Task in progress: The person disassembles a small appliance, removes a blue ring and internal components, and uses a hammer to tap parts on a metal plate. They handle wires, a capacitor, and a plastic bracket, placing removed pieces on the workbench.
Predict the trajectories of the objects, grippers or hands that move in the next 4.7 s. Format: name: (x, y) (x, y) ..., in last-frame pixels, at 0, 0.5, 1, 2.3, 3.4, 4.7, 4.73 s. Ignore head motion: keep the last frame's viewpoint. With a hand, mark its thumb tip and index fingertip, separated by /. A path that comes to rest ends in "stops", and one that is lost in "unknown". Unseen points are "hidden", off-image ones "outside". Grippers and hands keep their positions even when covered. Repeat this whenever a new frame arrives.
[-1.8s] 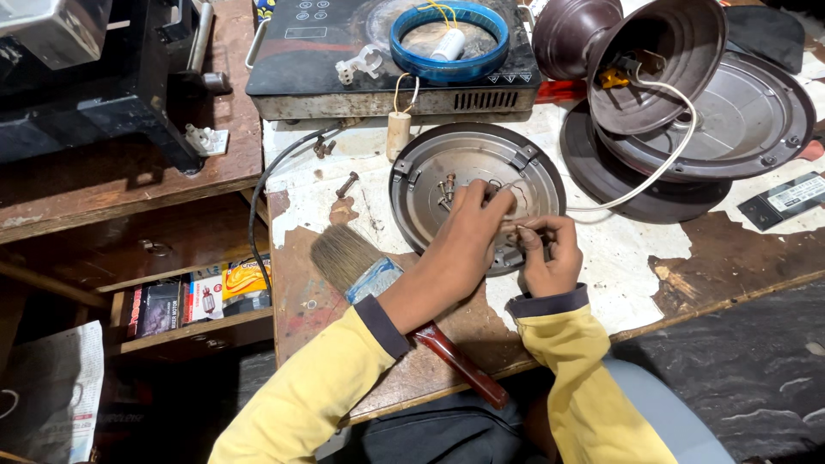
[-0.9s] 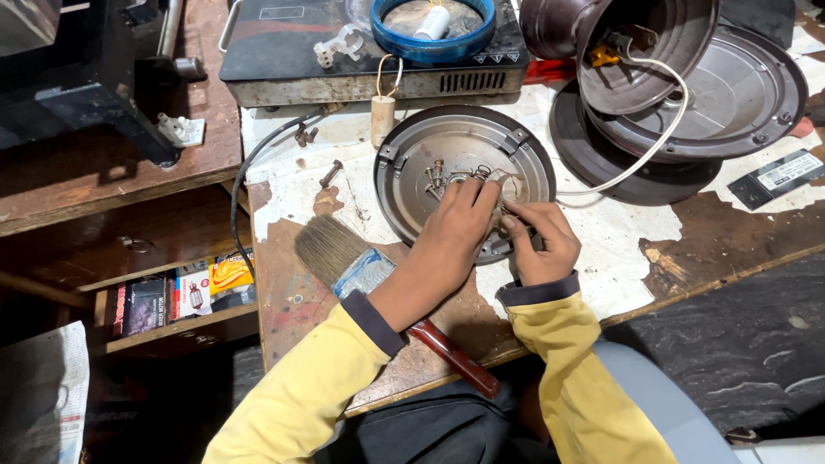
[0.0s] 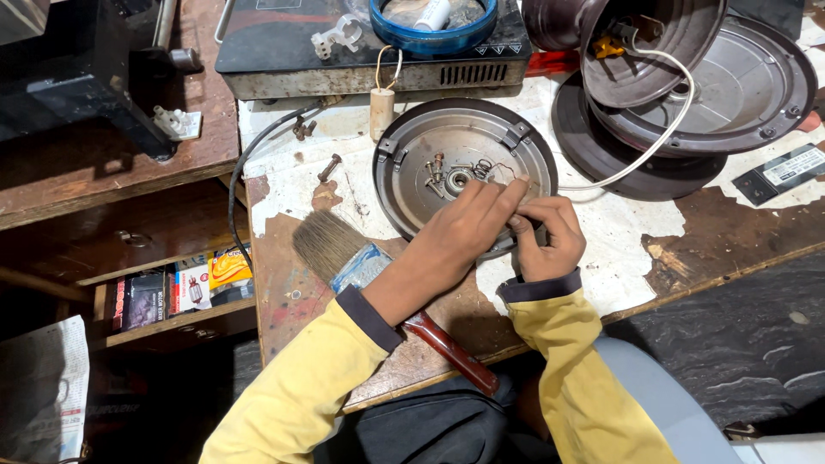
left hand: (495, 227)/(524, 176) (501, 235)/(539, 190) (492, 237)/(527, 198) (484, 242)/(531, 222) (490, 244)/(537, 236) (485, 236)/(522, 211) (483, 236)/(520, 209)
right hand: (511, 215)/(520, 208) (519, 213)/(527, 210) (509, 214)/(520, 210) (510, 216)/(515, 201) (503, 216)/(507, 198) (527, 208)/(517, 201) (527, 208)/(516, 202)

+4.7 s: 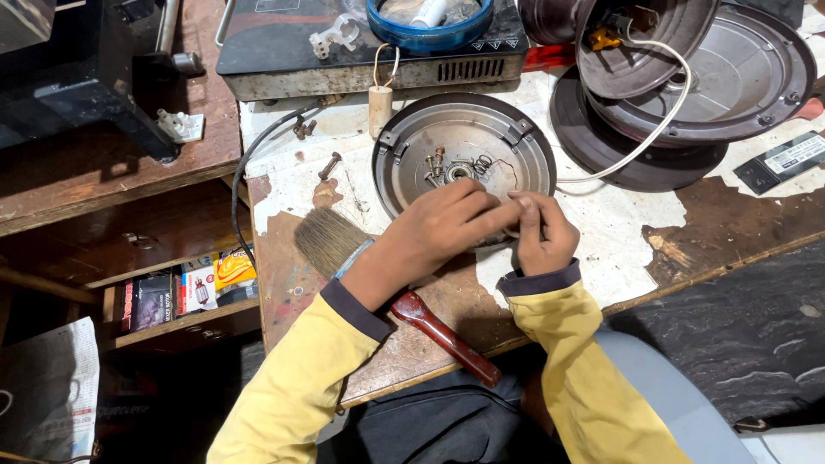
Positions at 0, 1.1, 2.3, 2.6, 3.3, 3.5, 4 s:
rusty metal bracket with ring: hidden (519, 234) (507, 220) (502, 215) (495, 216) (492, 219) (489, 228)
left hand: (484, 230)/(520, 201) (494, 242)/(527, 212) (488, 206)/(491, 162) (494, 215)/(488, 172) (489, 217)/(477, 177) (486, 224)/(475, 178) (480, 233)/(470, 182)

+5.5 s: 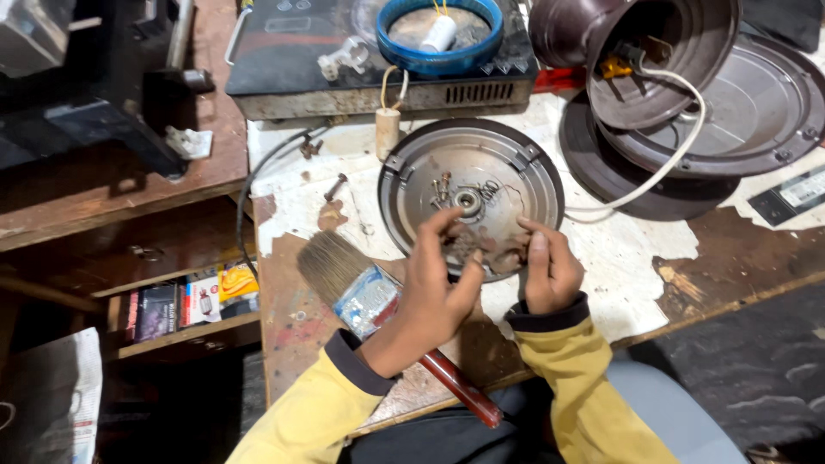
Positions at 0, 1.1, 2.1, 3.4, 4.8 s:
rusty metal bracket with ring: (483, 247) (272, 95) (288, 74) stops
bunch of bolts with nuts: (442, 188) (442, 188) (442, 188) (439, 195) (492, 236)
left hand: (475, 259)/(456, 210) (273, 102)/(250, 83) (290, 87)/(271, 72) (431, 224)/(458, 172) (482, 219)/(489, 199)
right hand: (537, 237)/(523, 224) (541, 240)/(522, 233) (528, 238)/(512, 234) (519, 238)/(505, 232) (493, 253)/(506, 231)

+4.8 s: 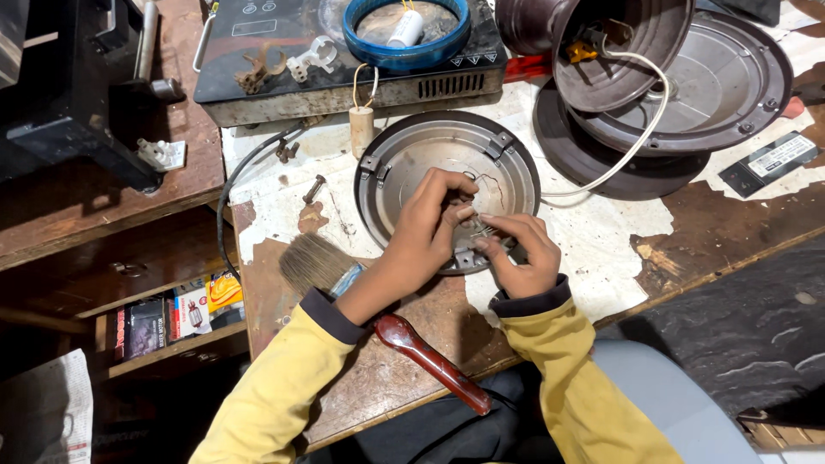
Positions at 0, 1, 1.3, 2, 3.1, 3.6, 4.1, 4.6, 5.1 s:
bunch of bolts with nuts: (473, 222) (490, 218) (486, 215) (485, 231) (497, 233) (500, 225) (506, 238) (495, 236) (351, 128)
left hand: (464, 207)/(469, 187) (463, 218)/(466, 193) (463, 212)/(464, 189) (467, 214)/(463, 197) (463, 236)/(479, 195) (460, 255)/(493, 216) (491, 281)/(506, 217) (471, 242)/(488, 218) (353, 128)/(355, 111)
right hand: (478, 240)/(489, 218) (496, 230)/(505, 207) (485, 233)/(497, 209) (480, 241)/(493, 223) (486, 243)/(503, 227) (497, 236)/(511, 232) (500, 239)/(515, 238) (489, 244)/(504, 234) (493, 228)/(497, 222)

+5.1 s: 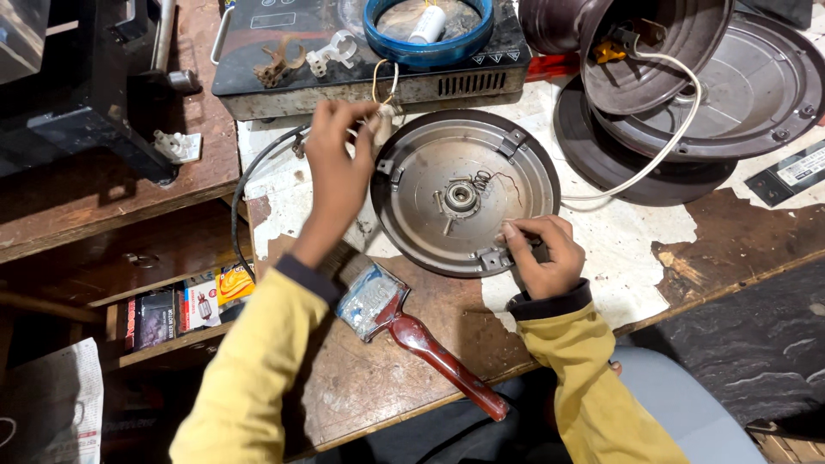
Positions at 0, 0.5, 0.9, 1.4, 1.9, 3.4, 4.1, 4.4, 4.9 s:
bunch of bolts with nuts: (366, 125) (363, 107) (359, 88) (355, 64) stops
left hand: (368, 125)/(371, 108) (356, 67)/(346, 62) (375, 94)/(371, 75) (405, 163)/(404, 141) (451, 223)/(454, 159) (433, 229)/(455, 196) (432, 234)/(454, 195) (434, 234)/(451, 183) (445, 225)/(473, 189)
right hand: (507, 230)/(512, 224) (501, 239)/(511, 230) (509, 228)/(525, 205) (519, 217)/(568, 169) (528, 224)/(570, 169) (525, 224)/(575, 165) (525, 224)/(559, 168) (522, 226)/(557, 167) (521, 225)/(551, 170)

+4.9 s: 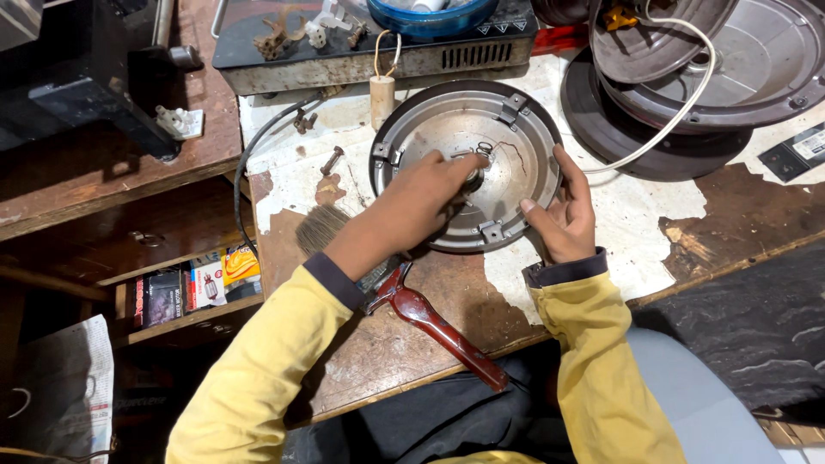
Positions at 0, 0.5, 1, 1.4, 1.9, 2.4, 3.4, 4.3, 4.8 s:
small coil spring: (483, 151) (483, 151) (483, 151) (483, 151) (483, 151) (480, 151) (451, 133) (336, 30) outside
left hand: (449, 205)/(478, 168) (453, 206)/(488, 180) (414, 145)/(441, 110) (330, 52)/(342, 23) (335, 62)/(349, 29) (485, 167)/(475, 131) (450, 150)/(447, 128) (353, 46)/(320, 14) (419, 30)/outside
right hand: (526, 205)/(558, 149) (526, 207)/(554, 153) (529, 216)/(559, 157) (530, 217)/(557, 157) (528, 215)/(564, 154) (526, 211)/(583, 148) (521, 209)/(570, 146) (531, 212)/(578, 147) (538, 211)/(584, 146)

